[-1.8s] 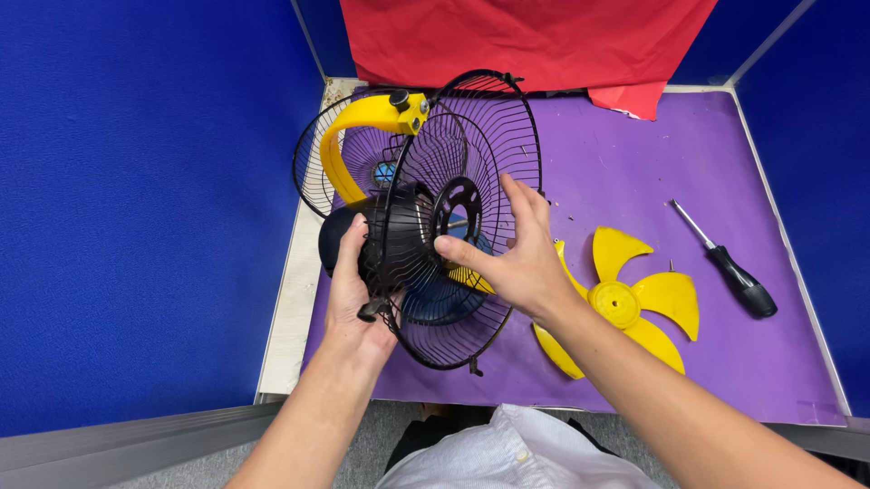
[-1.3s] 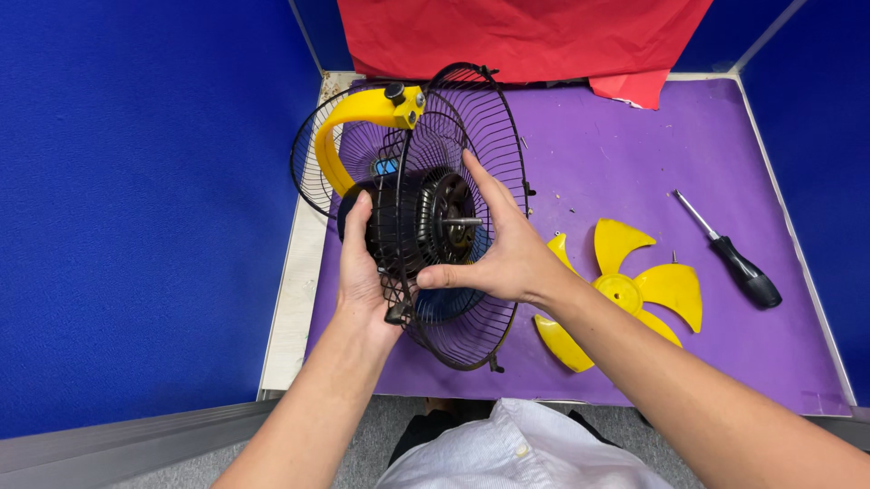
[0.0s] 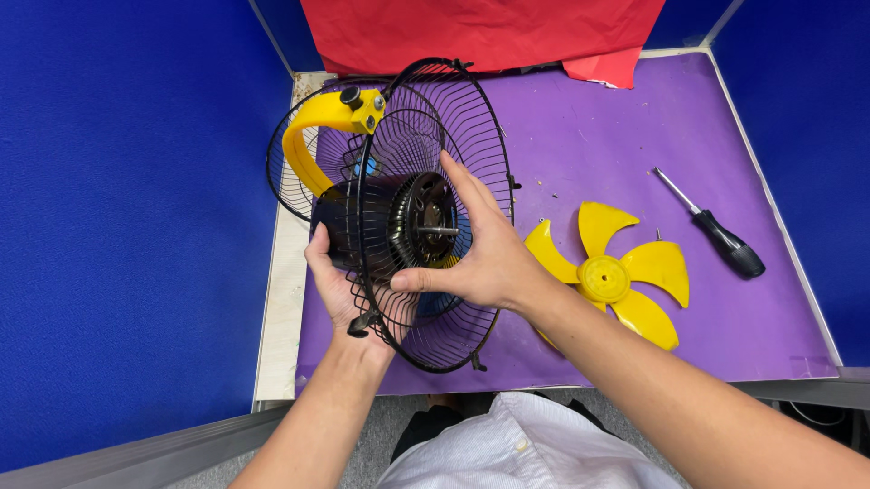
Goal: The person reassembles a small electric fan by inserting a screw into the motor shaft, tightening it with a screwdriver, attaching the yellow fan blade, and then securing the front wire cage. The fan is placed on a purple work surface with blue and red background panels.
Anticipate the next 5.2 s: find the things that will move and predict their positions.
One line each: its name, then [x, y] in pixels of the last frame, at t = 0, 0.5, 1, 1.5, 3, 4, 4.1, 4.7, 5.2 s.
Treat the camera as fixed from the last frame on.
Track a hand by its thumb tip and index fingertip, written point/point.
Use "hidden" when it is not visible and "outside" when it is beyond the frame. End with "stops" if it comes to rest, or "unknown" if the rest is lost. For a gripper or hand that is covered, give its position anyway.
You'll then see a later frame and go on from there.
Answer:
black rear wire cage: [435, 215] [432, 215] [431, 216] [419, 225] [419, 230] [424, 227] stops
yellow fan blade: [604, 278] [604, 278] [595, 283] [599, 287] [661, 125] stops
left hand: [316, 224]/[375, 196] [346, 215]/[393, 203] [331, 208]/[376, 190] [325, 222]/[370, 199] [329, 224]/[386, 203] [334, 219]/[386, 197] [333, 218]/[385, 196] [344, 222]/[393, 200] [340, 234]/[387, 210]
right hand: [403, 291]/[450, 156] [396, 292]/[447, 151] [567, 247]/[590, 230] [578, 298]/[601, 259] [649, 141]/[660, 134] [605, 237]/[611, 233] stops

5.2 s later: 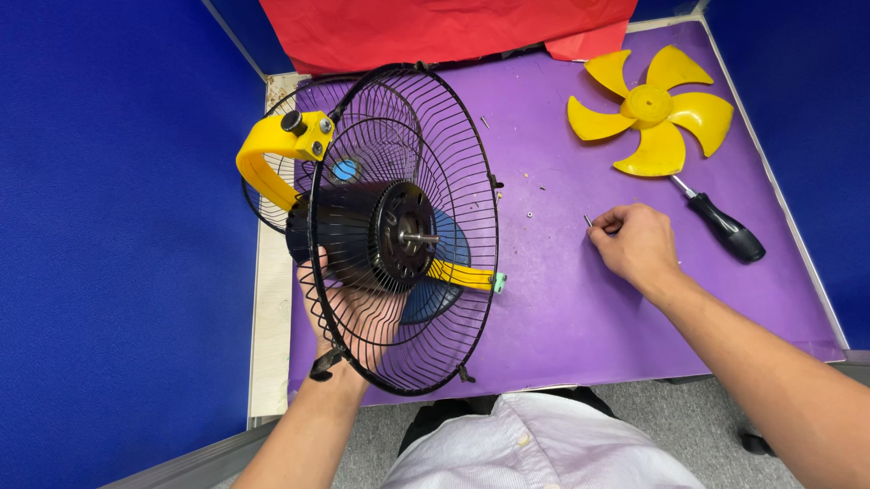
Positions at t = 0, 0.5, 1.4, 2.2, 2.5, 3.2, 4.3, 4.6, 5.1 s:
long silver screw: [589, 221] [586, 222] [571, 240] [549, 254] stops
short silver screw: [651, 223] [651, 223] [651, 223] [651, 223] [620, 218] [514, 199] [391, 227] [389, 221] [383, 222]
right hand: [593, 231]/[599, 226] [593, 232]/[597, 226] [582, 243]/[579, 228] [640, 230]/[665, 225] [646, 228]/[655, 228] [523, 209]/[524, 195] [394, 237]/[408, 205] [396, 233]/[399, 217] [395, 238]/[388, 214]

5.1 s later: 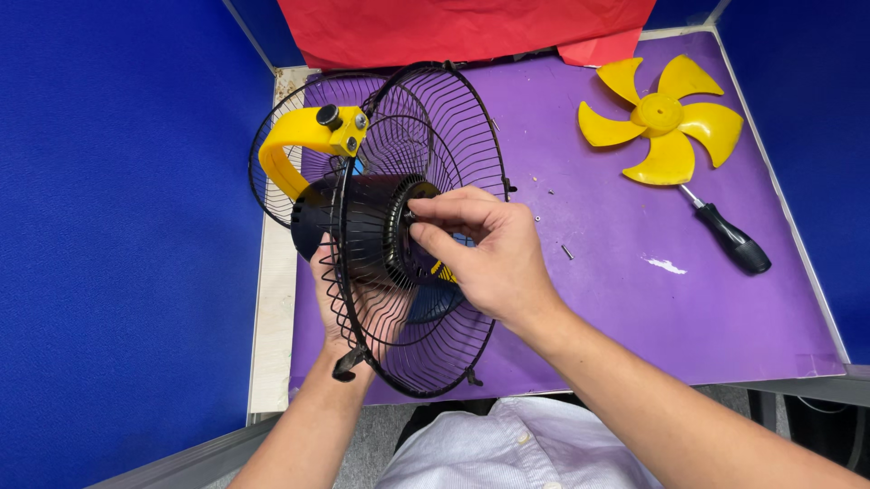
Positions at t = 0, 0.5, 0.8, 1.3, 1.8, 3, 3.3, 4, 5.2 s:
left hand: [328, 232]/[359, 214] [329, 234]/[359, 215] [328, 233]/[364, 213] [332, 231]/[373, 210] [327, 229]/[371, 209] [332, 230]/[376, 215] [326, 226]/[371, 207] stops
right hand: [419, 231]/[412, 208] [417, 222]/[425, 215] [416, 223]/[422, 210] [421, 225]/[427, 210] [424, 227]/[421, 216] [423, 229]/[427, 213] [423, 221]/[425, 214] [423, 223]/[425, 210] [476, 263]/[468, 218]

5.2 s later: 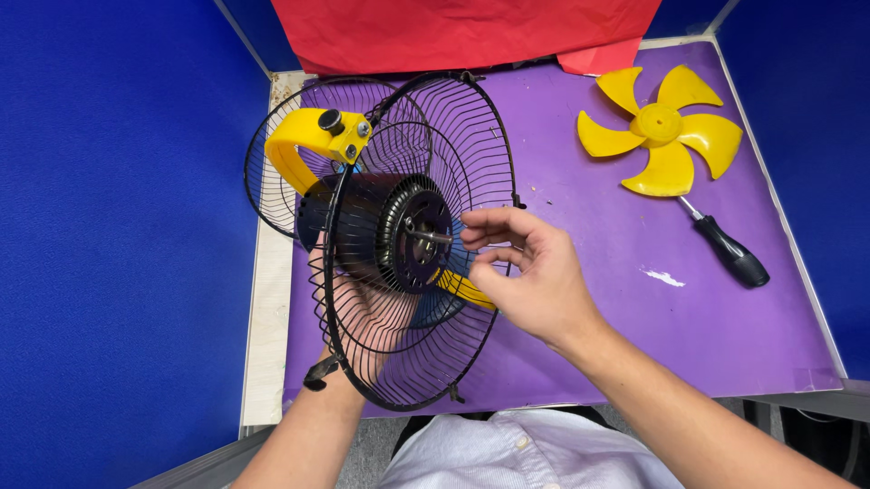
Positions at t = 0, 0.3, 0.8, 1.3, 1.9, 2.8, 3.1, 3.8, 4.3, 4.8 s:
black-handled screwdriver: [712, 231] [712, 231] [712, 231] [712, 231] [712, 231] [712, 231] [712, 231] [707, 227] [726, 272] [546, 257]
right hand: [472, 265]/[463, 220] [436, 305]/[452, 230] [428, 306]/[445, 223] [425, 250]/[445, 211] [418, 224]/[426, 215] [415, 229]/[419, 221] [414, 229]/[415, 217] [699, 255]/[736, 226] [733, 301]/[748, 297] [583, 283]/[589, 248]

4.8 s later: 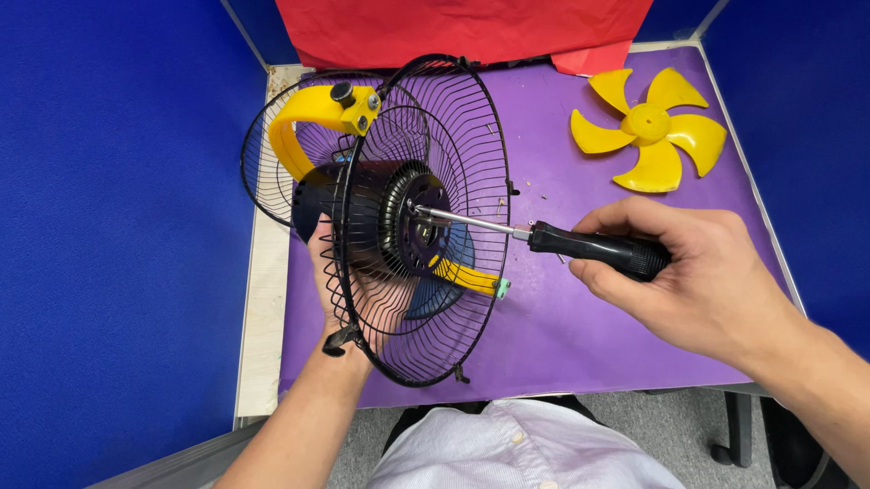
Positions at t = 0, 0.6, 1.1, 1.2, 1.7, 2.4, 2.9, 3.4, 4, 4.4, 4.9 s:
black-handled screwdriver: [544, 238] [538, 237] [539, 215] [539, 219] [537, 213] [544, 231] [547, 230] [556, 231] [550, 238] [559, 245] [556, 254]
right hand: [578, 268]/[585, 235] [574, 269]/[575, 236] [593, 245]/[573, 195] [586, 242]/[568, 193] [588, 246]/[584, 208] [602, 240]/[583, 217] [596, 242]/[586, 207] [600, 260]/[584, 229] [604, 268]/[592, 242] [612, 252]/[619, 274] [584, 259]/[583, 291]

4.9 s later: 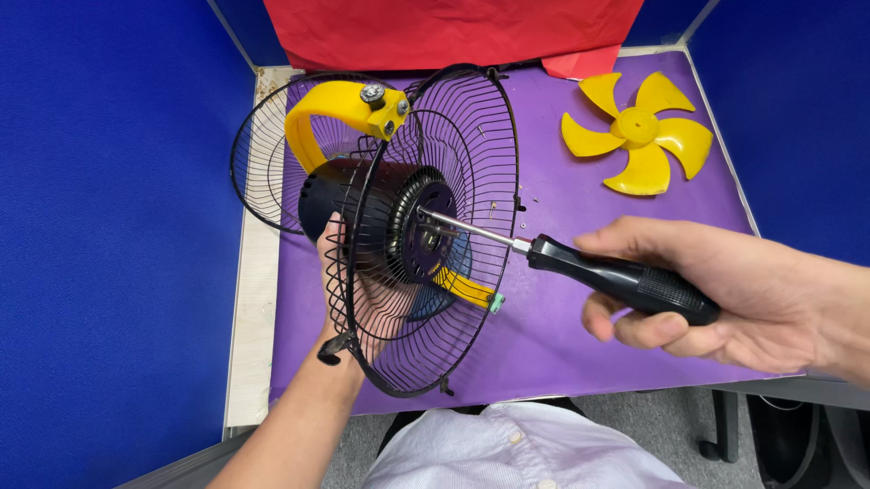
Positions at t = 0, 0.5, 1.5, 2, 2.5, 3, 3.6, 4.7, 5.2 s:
black-handled screwdriver: [559, 257] [560, 255] [566, 237] [563, 234] [566, 251] [564, 260] [565, 261] [564, 256] [562, 234]
left hand: [336, 213]/[390, 197] [340, 216]/[397, 204] [338, 215]/[397, 201] [341, 214]/[402, 200] [344, 211]/[409, 198] stops
right hand: [586, 262]/[584, 294] [609, 240]/[583, 263] [606, 261]/[597, 251] [604, 281]/[616, 261] [618, 277]/[613, 266] [612, 289]/[600, 301] [619, 283]/[608, 300] [599, 266]/[586, 269] [605, 265]/[627, 248]

